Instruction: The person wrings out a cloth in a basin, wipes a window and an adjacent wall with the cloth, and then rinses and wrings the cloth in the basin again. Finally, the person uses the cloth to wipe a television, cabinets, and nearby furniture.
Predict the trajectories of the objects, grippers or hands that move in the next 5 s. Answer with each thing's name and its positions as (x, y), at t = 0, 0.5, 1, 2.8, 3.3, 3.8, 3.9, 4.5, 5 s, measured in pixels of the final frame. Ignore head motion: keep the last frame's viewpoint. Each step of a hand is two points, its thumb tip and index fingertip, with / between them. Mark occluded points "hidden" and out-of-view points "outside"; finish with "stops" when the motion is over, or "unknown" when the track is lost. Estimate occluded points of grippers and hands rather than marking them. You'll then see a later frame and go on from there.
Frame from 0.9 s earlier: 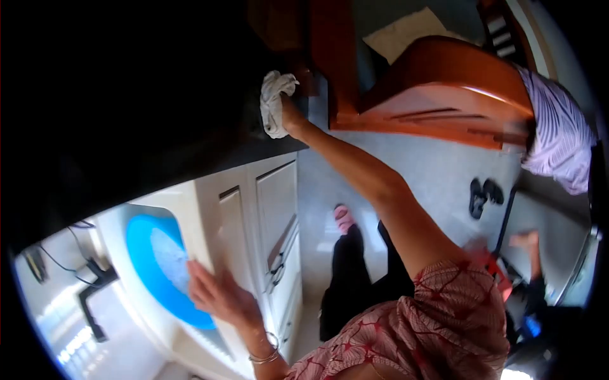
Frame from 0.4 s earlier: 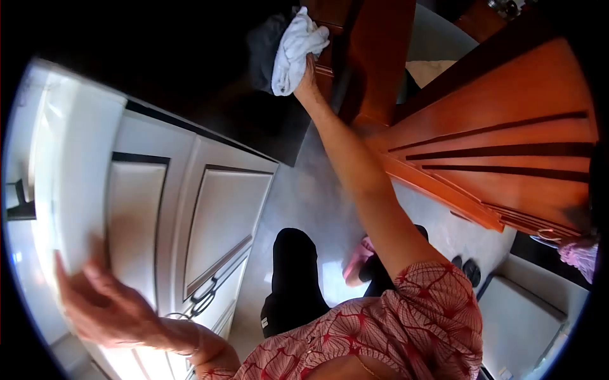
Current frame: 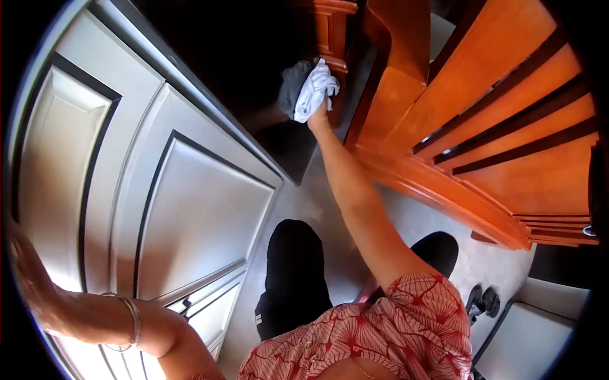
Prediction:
white cleaning cloth: (315, 89) (317, 125) (301, 165) outside (304, 64) (316, 132) (316, 137) (298, 165) (291, 150)
right hand: (317, 78)/(326, 67) (315, 115)/(309, 112) (304, 152)/(294, 150) unknown

